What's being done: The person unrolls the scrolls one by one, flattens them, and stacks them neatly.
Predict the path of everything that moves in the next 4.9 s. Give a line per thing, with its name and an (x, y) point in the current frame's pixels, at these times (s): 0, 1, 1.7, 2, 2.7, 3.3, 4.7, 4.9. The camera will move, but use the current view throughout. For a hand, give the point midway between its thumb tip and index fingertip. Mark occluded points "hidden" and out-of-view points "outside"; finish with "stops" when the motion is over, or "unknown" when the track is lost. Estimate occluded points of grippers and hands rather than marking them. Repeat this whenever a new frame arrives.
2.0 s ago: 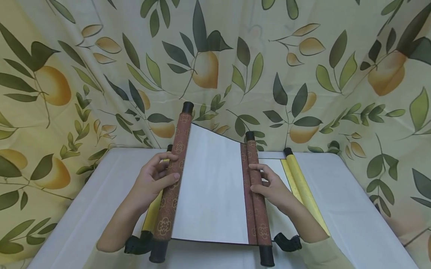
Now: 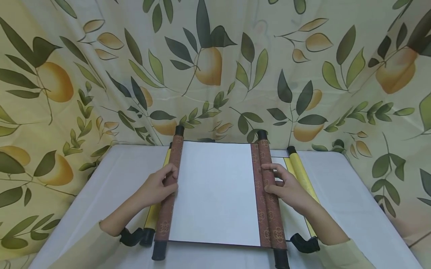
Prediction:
left hand: (184, 182) (179, 179) (176, 178) (176, 179) (172, 180) (169, 179) (162, 177) (161, 177)
right hand: (271, 176) (272, 178) (275, 177) (275, 178) (274, 177) (275, 176) (279, 177) (280, 177)

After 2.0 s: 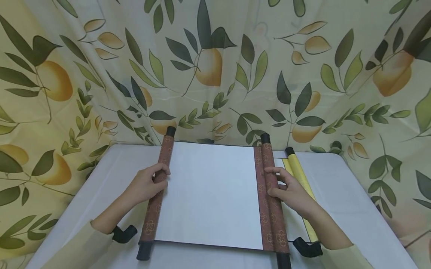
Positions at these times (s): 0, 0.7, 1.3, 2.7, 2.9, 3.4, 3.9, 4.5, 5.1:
red-brown patterned scroll: (213, 194) (211, 193) (210, 192) (209, 193) (208, 194) (207, 193) (205, 194) stops
left hand: (175, 179) (171, 180) (168, 179) (161, 177) (160, 177) (155, 178) (153, 178) (150, 179) (145, 178)

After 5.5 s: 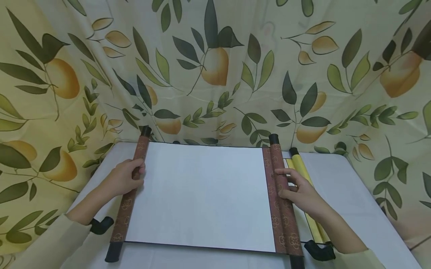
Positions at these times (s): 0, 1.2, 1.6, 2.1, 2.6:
left hand: (150, 177) (147, 178) (146, 175) (146, 168) (150, 172)
right hand: (284, 180) (280, 181) (278, 181) (276, 179) (273, 178)

